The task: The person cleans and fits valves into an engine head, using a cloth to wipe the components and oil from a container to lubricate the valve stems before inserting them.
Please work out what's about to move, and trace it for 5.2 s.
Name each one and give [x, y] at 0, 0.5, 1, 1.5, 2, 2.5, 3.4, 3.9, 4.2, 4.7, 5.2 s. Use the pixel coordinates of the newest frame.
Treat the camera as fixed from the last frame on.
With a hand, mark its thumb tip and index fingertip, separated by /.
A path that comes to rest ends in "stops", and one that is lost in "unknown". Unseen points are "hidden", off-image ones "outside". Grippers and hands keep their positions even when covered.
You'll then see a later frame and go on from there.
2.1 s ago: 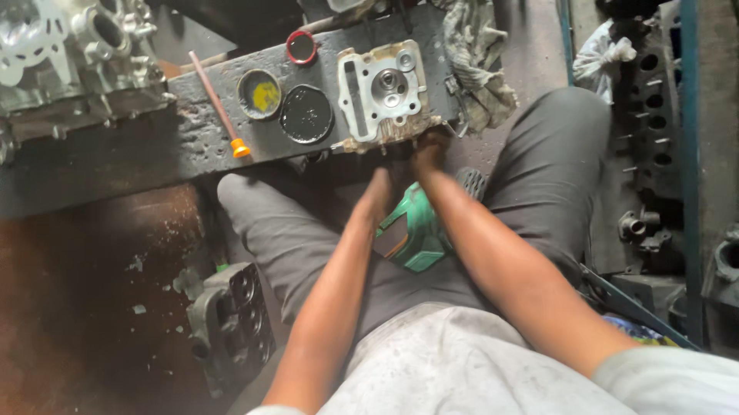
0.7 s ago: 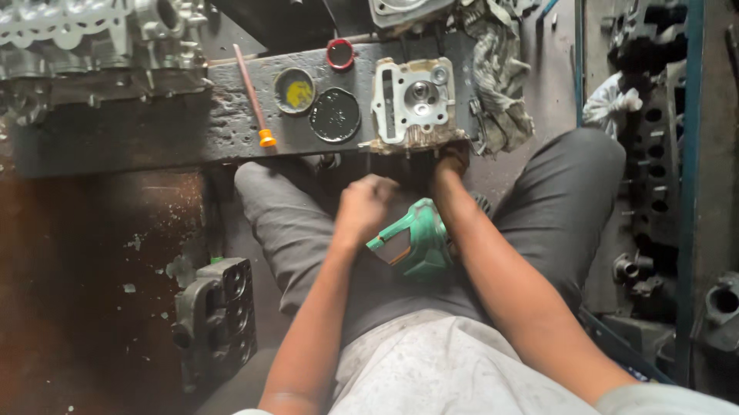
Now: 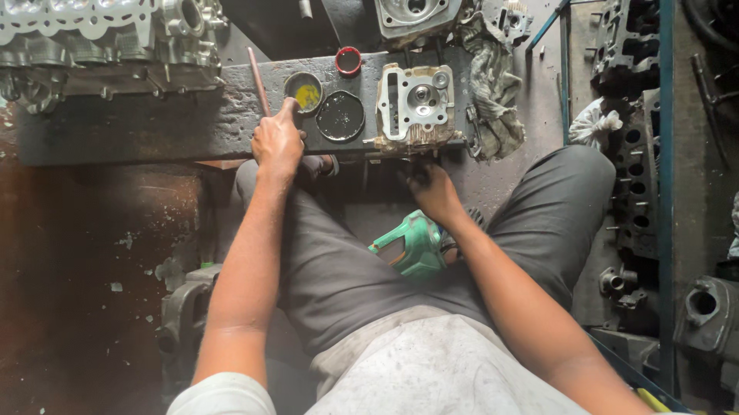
steel engine valve: [425, 111] [428, 111] [423, 109] [424, 104] [424, 107] [420, 109] [415, 121] [416, 119] [411, 123] [417, 122] [424, 113]
left hand: [297, 130]/[295, 104] [316, 124]/[301, 90] [424, 150]/[418, 111] [424, 146]/[423, 106] [424, 146]/[401, 89] [390, 151]/[359, 123] [400, 175]/[418, 183] [400, 184]/[418, 183] [403, 171]/[414, 179] [403, 184]/[419, 183] [412, 180]/[426, 183]
right hand: [413, 179]/[417, 170] [419, 184]/[418, 171] [421, 176]/[422, 169] [419, 170]/[418, 165] [421, 171]/[420, 166] [423, 184]/[421, 178] [409, 182]/[407, 179] [435, 155]/[433, 154] [413, 178]/[411, 178] [443, 151]/[439, 151] [457, 142]/[452, 144]

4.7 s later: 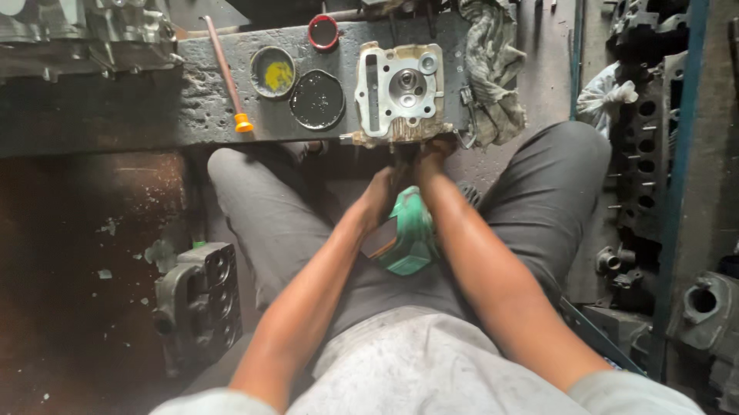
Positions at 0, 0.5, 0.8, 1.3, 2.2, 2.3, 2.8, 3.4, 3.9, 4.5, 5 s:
dirty grey rag: [493, 71] [493, 71] [493, 71] [493, 71] [493, 71] [493, 71] [493, 71] [493, 71] [493, 71] [507, 66] [450, 111]
thin dark rubber hose: hidden hidden hidden hidden [431, 170] [431, 172] [426, 188] [413, 184] [323, 121] stops
steel engine valve: [408, 100] [416, 91] [412, 104] [413, 97] [420, 96] [421, 95] [422, 98] [422, 98] [422, 98] [422, 98] [423, 87]
left hand: [395, 168]/[412, 165] [404, 164]/[419, 166] [404, 164]/[415, 168] [399, 162]/[420, 163] [448, 117]/[373, 45] [446, 118]/[372, 45] [449, 117]/[376, 45] [391, 177]/[391, 161] [346, 152]/[355, 151] [354, 138]/[359, 152] [408, 137]/[407, 124]
right hand: [438, 129]/[434, 128] [454, 119]/[448, 120] [434, 141]/[426, 141] [432, 136]/[430, 132] [432, 177]/[426, 179] [429, 177]/[423, 179] [410, 194]/[413, 200] [457, 170]/[458, 167] [477, 94]/[481, 72] [531, 87]/[538, 89] [422, 85]/[420, 81]

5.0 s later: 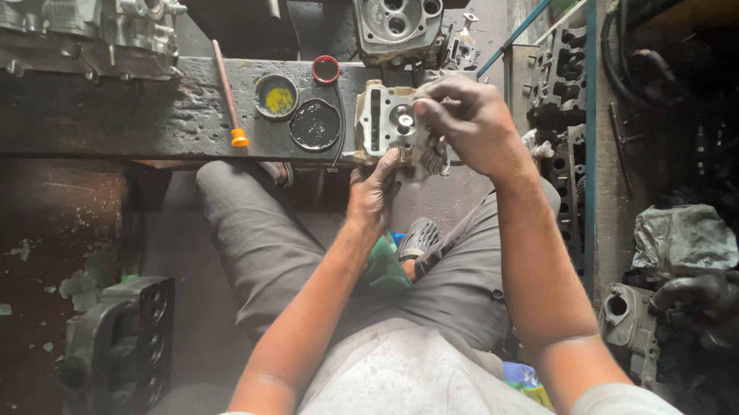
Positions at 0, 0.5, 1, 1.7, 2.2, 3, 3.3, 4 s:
dirty grey rag: [436, 133] [459, 63] [497, 165] [400, 183] [426, 264] [419, 275] [419, 298] [424, 255]
steel engine valve: [405, 120] hidden hidden hidden [449, 204] [436, 228] [456, 232] [412, 172]
left hand: [393, 157]/[388, 150] [397, 157]/[394, 150] [427, 212]/[425, 196] [385, 149]/[384, 160] [436, 204]/[452, 184] [434, 186]/[430, 185] [470, 215]/[436, 205] [420, 142]/[419, 122]
right hand: [418, 110]/[415, 108] [484, 44]/[492, 39] [531, 171]/[531, 143] [435, 217]/[428, 211] [454, 247]/[424, 200] [440, 250]/[430, 201] [437, 228]/[405, 214] [457, 240]/[422, 198]

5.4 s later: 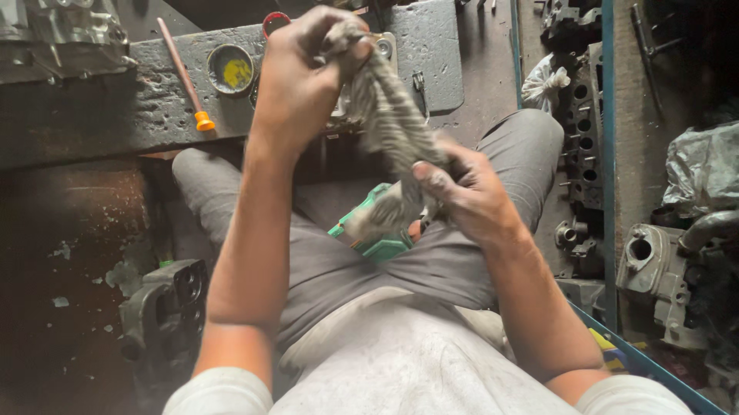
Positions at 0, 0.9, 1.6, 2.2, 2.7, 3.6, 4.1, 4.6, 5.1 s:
dirty grey rag: [390, 127] [413, 151] [375, 119] [446, 127] [411, 156] [367, 128] [370, 141] [401, 141] [364, 133]
left hand: [368, 49]/[363, 34] [377, 36]/[348, 35] [380, 38]/[353, 36] [380, 37]/[353, 33] [381, 37]/[353, 37] [382, 40]/[358, 27] [378, 42]/[354, 31] [379, 37]/[354, 35] [377, 49]/[350, 29]
right hand: [428, 166]/[412, 156] [410, 123]/[402, 125] [380, 104]/[370, 102] [381, 109]/[382, 104] [397, 122]/[391, 133] [367, 101]/[364, 99] [375, 99]/[374, 96] [396, 117]/[391, 117] [373, 102]/[365, 100]

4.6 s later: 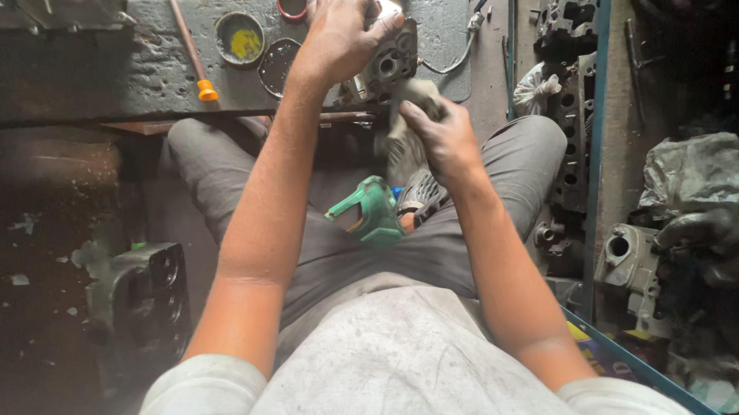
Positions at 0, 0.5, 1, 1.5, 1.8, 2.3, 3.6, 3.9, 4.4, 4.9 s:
small aluminium cylinder head: [383, 58] [382, 47] [393, 66] [398, 133] [423, 189] [426, 196] [381, 52] stops
dirty grey rag: [411, 127] [373, 118] [427, 132] [492, 179] [564, 175] [554, 166] [344, 99] [338, 128] [384, 151] [380, 156]
steel engine valve: hidden hidden hidden [414, 169] [476, 179] [478, 177] hidden hidden hidden hidden
left hand: [398, 21]/[372, 17] [397, 32]/[370, 10] [380, 28]/[365, 43] [342, 97]/[350, 109] [353, 285]/[336, 158] [385, 274]/[347, 172] [321, 79]/[338, 73] [314, 84]/[336, 99] [398, 127]/[383, 150] [393, 122]/[380, 143]
right hand: [409, 102]/[403, 103] [385, 86]/[377, 84] [428, 134]/[420, 127] [464, 183]/[469, 173] [531, 199]/[535, 172] [532, 212]/[542, 184] [354, 108]/[348, 92] [350, 59]/[305, 51] [348, 11]/outside [343, 6]/outside

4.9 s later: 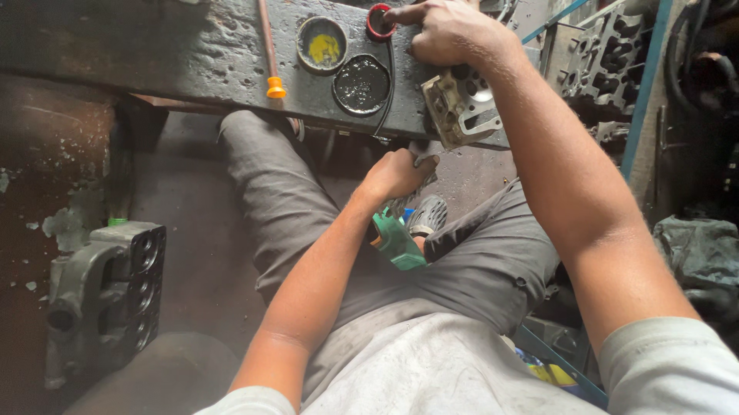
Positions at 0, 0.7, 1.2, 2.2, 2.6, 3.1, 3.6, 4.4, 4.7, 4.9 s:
dirty grey rag: [413, 188] [406, 200] [407, 199] [404, 192] [406, 192] [405, 191] [405, 198] [424, 192] [410, 190] [419, 199]
left hand: [437, 159]/[413, 175] [437, 168]/[411, 177] [438, 169]/[412, 179] [432, 164]/[406, 166] [432, 163]/[408, 167] [432, 170]/[408, 181] [433, 173]/[407, 181] [417, 155]/[425, 170] [411, 148]/[413, 170] [422, 149]/[432, 167]
right hand: [426, 43]/[392, 12] [500, 107]/[484, 91] [498, 105]/[483, 98] [405, 26]/[385, 34] [406, 20]/[390, 29] [500, 104]/[470, 94] [484, 111]/[463, 100] [416, 235]/[418, 193] [446, 214]/[424, 208] [502, 125]/[510, 112]

